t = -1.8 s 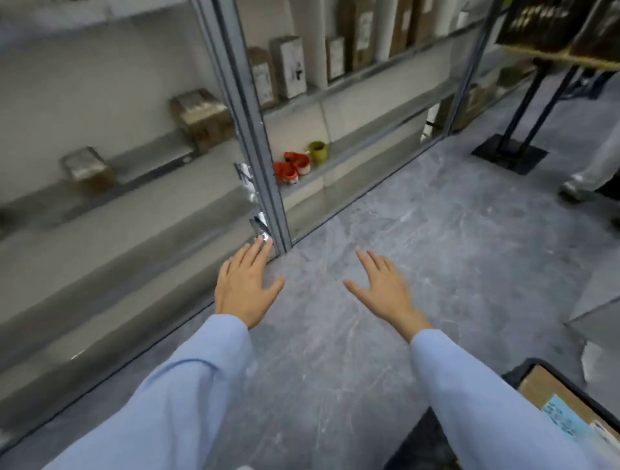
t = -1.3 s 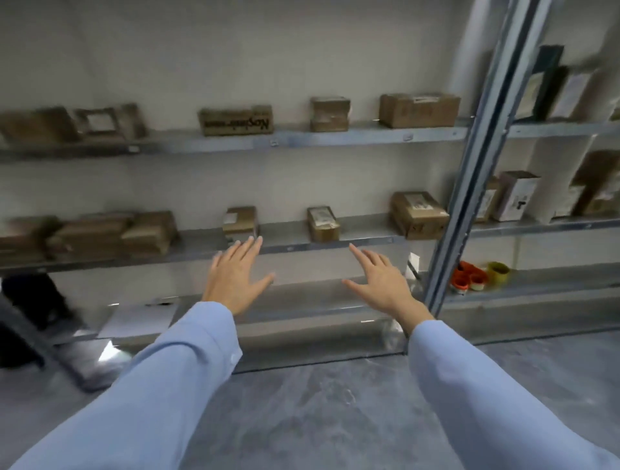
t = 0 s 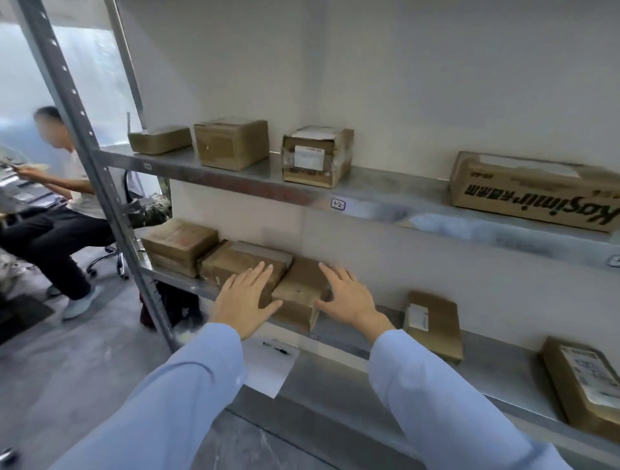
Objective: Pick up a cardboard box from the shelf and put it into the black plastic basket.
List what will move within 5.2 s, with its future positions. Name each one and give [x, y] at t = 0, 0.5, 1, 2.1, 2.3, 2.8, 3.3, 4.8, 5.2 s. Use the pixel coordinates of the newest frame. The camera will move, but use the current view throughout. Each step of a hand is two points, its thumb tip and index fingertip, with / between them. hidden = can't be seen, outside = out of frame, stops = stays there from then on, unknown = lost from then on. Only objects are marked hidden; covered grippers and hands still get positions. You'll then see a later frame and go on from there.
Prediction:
small oblong cardboard box with white shipping label: [300, 293] [300, 293] [309, 295] [320, 272] [321, 271] [325, 271] [331, 263] [327, 277] [327, 295]
left hand: [281, 297]/[270, 261] [279, 309]/[275, 283] [291, 313]/[282, 282] [299, 295]/[293, 260] [299, 289]/[291, 252] [304, 281]/[299, 252] [313, 271]/[307, 241] [306, 295]/[300, 265] [307, 309]/[305, 281]
right hand: [313, 298]/[322, 260] [311, 300]/[326, 275] [308, 316]/[331, 286] [316, 293]/[338, 273] [316, 290]/[339, 262] [317, 278]/[347, 260] [322, 267]/[349, 251] [317, 300]/[343, 275] [320, 314]/[342, 293]

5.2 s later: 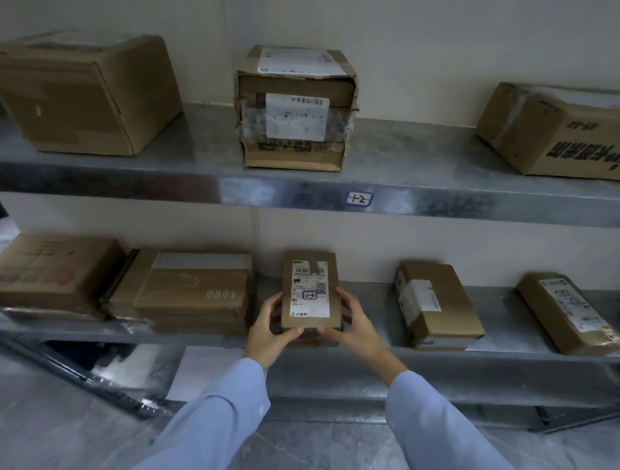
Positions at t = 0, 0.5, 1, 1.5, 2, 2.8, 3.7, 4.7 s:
small oblong cardboard box with white shipping label: [311, 293] [311, 297] [303, 306] stops
flat cardboard box with white tape and blue note: [196, 292] [196, 292] [196, 292] [191, 291] [189, 284] [188, 278] [177, 265] [172, 262]
left hand: [302, 329]/[287, 292] [295, 317]/[279, 286] [188, 314]/[148, 276] [163, 307]/[143, 268] [160, 302]/[147, 265] [155, 307]/[125, 252] [150, 302]/[125, 251] [141, 300]/[110, 250]
right hand: [319, 331]/[336, 291] [316, 310]/[333, 280] [244, 311]/[259, 264] [212, 316]/[242, 267] [211, 311]/[239, 267] [211, 314]/[264, 239] [190, 308]/[260, 236] [220, 304]/[251, 248]

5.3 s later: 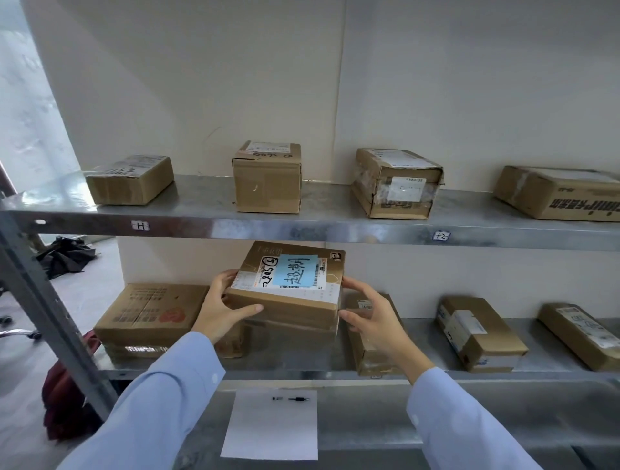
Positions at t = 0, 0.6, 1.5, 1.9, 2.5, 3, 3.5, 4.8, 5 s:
flat cardboard box with white tape and blue note: [288, 286] [298, 301] [332, 306] [360, 311] [452, 316] outside hidden hidden hidden
left hand: [261, 309]/[241, 272] [265, 320]/[252, 273] [305, 337]/[289, 286] [342, 370]/[320, 302] [421, 369]/[407, 298] outside unknown
right hand: [341, 313]/[342, 278] [336, 340]/[349, 289] [356, 362]/[370, 309] [377, 367]/[395, 316] [463, 366]/[489, 333] outside unknown

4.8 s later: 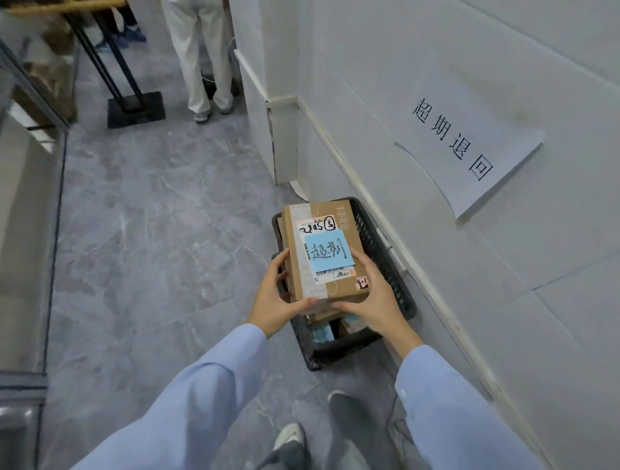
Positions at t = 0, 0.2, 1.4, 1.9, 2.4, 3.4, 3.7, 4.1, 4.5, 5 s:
flat cardboard box with white tape and blue note: [326, 252] [341, 245] [359, 258] [361, 266] [362, 263] hidden hidden hidden hidden hidden
left hand: [319, 298]/[291, 250] [332, 285]/[306, 245] [339, 276]/[323, 252] [339, 280]/[321, 257] [299, 276]/[277, 257] unknown
right hand: [330, 305]/[349, 250] [346, 295]/[360, 245] [371, 288]/[373, 259] [373, 297]/[373, 266] [343, 269]/[342, 246] unknown

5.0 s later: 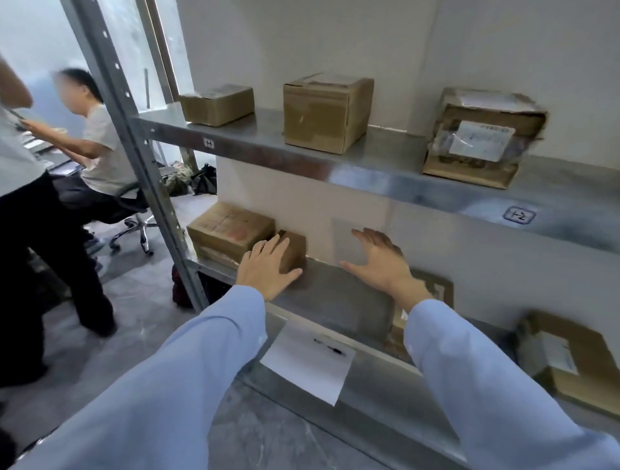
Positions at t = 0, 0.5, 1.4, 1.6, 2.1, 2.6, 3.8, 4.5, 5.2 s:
small cardboard box with black tape: [293, 249] [293, 249] [287, 255] [288, 249] [294, 232] [299, 223] [297, 216] [300, 241] [297, 254]
left hand: [300, 266]/[286, 234] [274, 269]/[272, 243] [278, 272]/[275, 242] [280, 265]/[276, 237] [283, 250]/[280, 219] [287, 235]/[285, 207] [288, 236]/[283, 207] [291, 253]/[289, 237] [288, 266]/[287, 248]
right hand: [343, 260]/[355, 227] [287, 268]/[306, 247] [277, 273]/[299, 247] [276, 266]/[302, 241] [283, 246]/[311, 223] [287, 239]/[314, 211] [290, 236]/[315, 218] [294, 258]/[317, 245] [292, 271]/[313, 257]

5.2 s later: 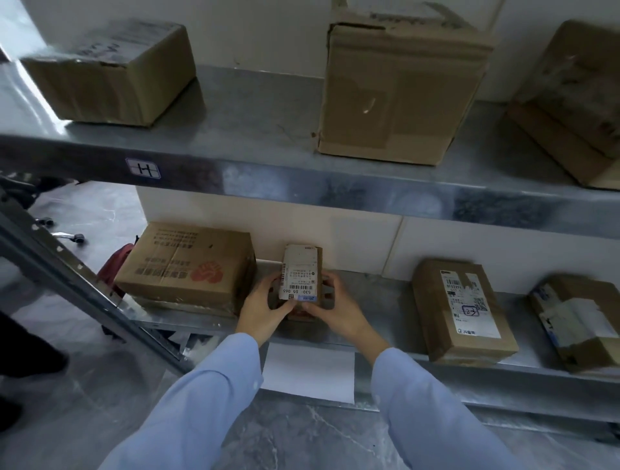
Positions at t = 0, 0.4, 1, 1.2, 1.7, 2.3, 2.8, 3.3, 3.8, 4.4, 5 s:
small cardboard box with black tape: [301, 277] [295, 290] stops
wide cardboard box with red logo: [188, 267] [188, 267] [188, 267] [188, 267] [205, 268] [206, 265] [199, 238] [207, 240] [205, 243] [211, 236] [210, 236]
left hand: [295, 299]/[284, 272] [257, 290]/[240, 258] [164, 283]/[133, 241] [164, 285]/[139, 242] [175, 286]/[154, 241] [176, 287]/[158, 244] [168, 272]/[139, 217] [165, 262]/[135, 208] [163, 265]/[133, 218] [165, 272]/[140, 236] [173, 279]/[138, 224]
right hand: [303, 305]/[320, 274] [291, 290]/[306, 251] [234, 284]/[256, 243] [228, 290]/[254, 251] [233, 289]/[259, 247] [228, 296]/[260, 248] [223, 272]/[265, 220] [234, 276]/[291, 209] [236, 279]/[285, 228] [246, 275]/[291, 236] [242, 283]/[282, 235]

